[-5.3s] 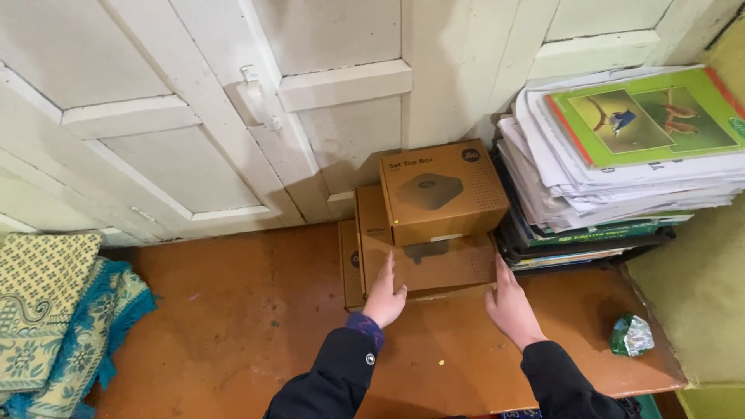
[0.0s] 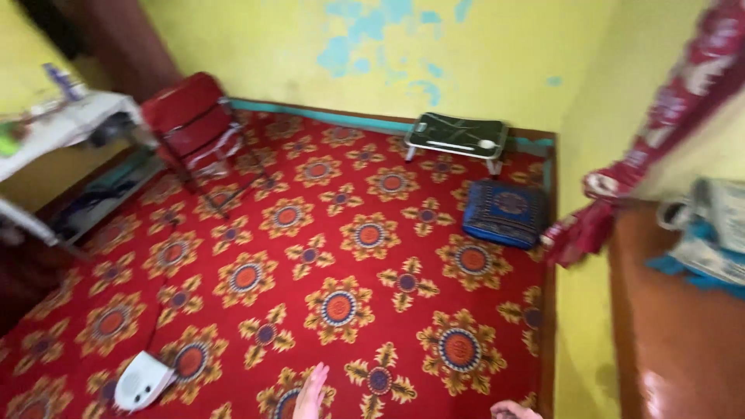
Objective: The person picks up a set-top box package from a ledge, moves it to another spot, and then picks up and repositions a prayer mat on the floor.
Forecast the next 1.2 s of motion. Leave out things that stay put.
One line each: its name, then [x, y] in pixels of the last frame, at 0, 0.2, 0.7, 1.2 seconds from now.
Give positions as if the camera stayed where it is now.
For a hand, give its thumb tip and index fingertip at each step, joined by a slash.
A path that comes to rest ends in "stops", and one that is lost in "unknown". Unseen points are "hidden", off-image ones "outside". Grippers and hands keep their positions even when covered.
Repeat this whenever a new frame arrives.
left hand: [308, 375]/[316, 364] [289, 366]/[291, 353] [285, 389]/[285, 369] [324, 371]/[327, 354]
right hand: [496, 398]/[491, 392] [459, 347]/[454, 347] [395, 336]/[388, 333] [426, 328]/[414, 327]

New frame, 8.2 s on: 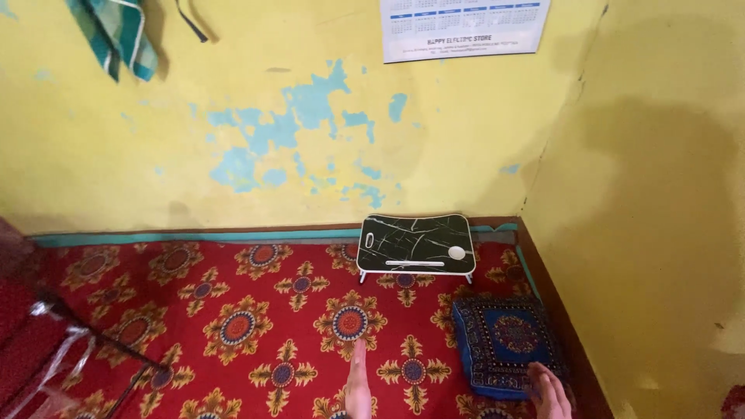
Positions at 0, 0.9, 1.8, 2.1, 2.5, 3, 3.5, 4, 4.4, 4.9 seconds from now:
left hand: [353, 400]/[355, 380] [330, 273]/[339, 270] [374, 252]/[379, 254] [410, 243]/[412, 247] [436, 237]/[435, 242] [448, 226]/[445, 233] [429, 224]/[430, 220] [394, 190]/[400, 198] [396, 185]/[402, 193] [425, 157]/[429, 167]
right hand: [547, 368]/[534, 364] [503, 334]/[497, 327] [533, 315]/[525, 308] [569, 313]/[561, 307] [598, 309]/[586, 304] [603, 309]/[590, 304] [564, 300]/[558, 298] [507, 273]/[507, 274] [508, 270]/[508, 269] [532, 243]/[531, 245]

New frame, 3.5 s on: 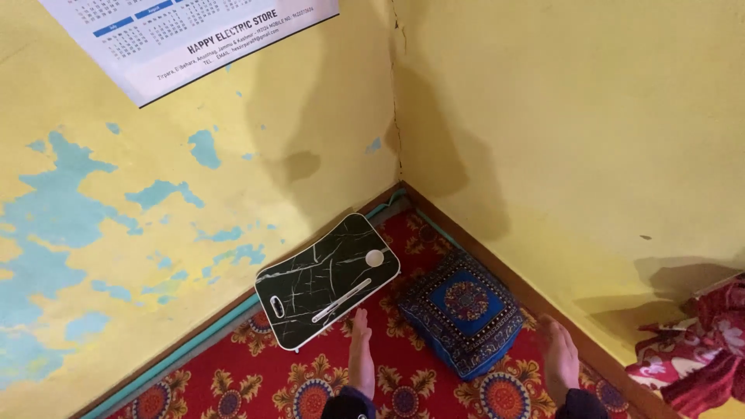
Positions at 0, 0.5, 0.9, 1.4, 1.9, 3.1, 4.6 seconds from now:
left hand: [365, 326]/[357, 308] [291, 314]/[301, 303] [286, 295]/[298, 289] [300, 230]/[309, 230] [324, 205]/[330, 207] [352, 187]/[367, 182] [393, 230]/[392, 233]
right hand: [557, 325]/[542, 316] [489, 333]/[482, 323] [485, 324]/[478, 314] [485, 269]/[479, 265] [492, 278]/[490, 271] [494, 380]/[498, 376] [525, 381]/[525, 388]

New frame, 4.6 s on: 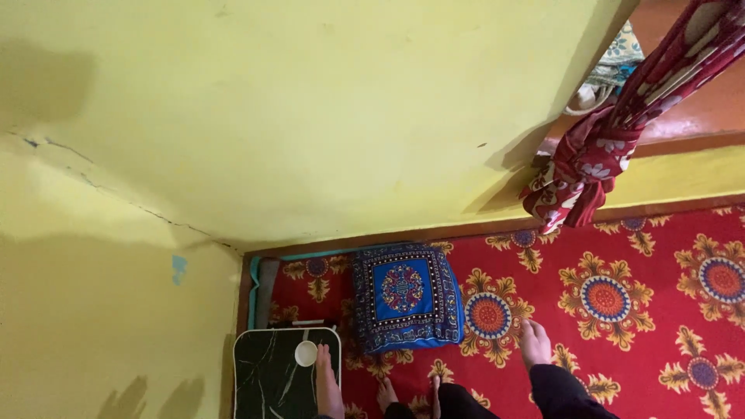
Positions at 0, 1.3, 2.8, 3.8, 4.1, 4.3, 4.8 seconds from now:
blue patterned cushion: [405, 294] [405, 294] [406, 299] [577, 196] [619, 164] [627, 157] [650, 110]
left hand: [320, 351]/[317, 345] [353, 291]/[347, 296] [357, 295]/[358, 312] [490, 172]/[482, 195] [536, 130]/[518, 151] [542, 125]/[532, 149] [570, 74]/[552, 95]
right hand: [525, 319]/[525, 320] [473, 291]/[478, 291] [459, 287]/[458, 299] [711, 208]/[694, 225] outside outside outside

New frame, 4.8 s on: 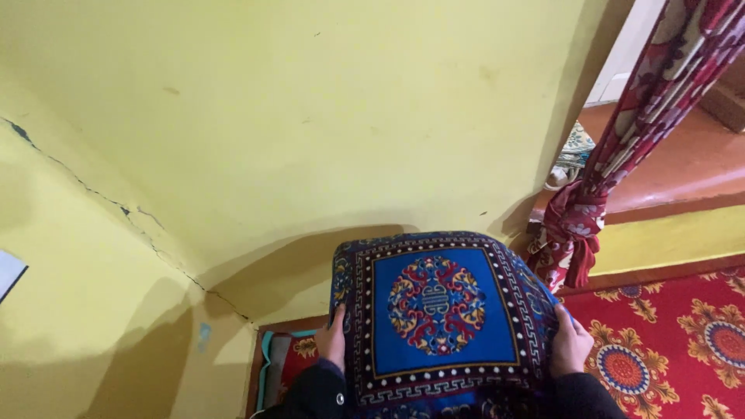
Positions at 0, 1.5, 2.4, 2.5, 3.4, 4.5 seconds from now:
blue patterned cushion: [438, 312] [436, 342] [438, 344] [434, 347] [428, 354] [423, 358]
left hand: [342, 305]/[341, 315] [334, 331]/[341, 340] [334, 336]/[338, 342] [330, 337]/[333, 343] [324, 343]/[329, 350] [318, 346]/[321, 349]
right hand: [558, 305]/[552, 310] [556, 333]/[551, 332] [559, 334]/[554, 337] [554, 337]/[550, 339] [550, 340]/[541, 341] [548, 347]/[544, 344]

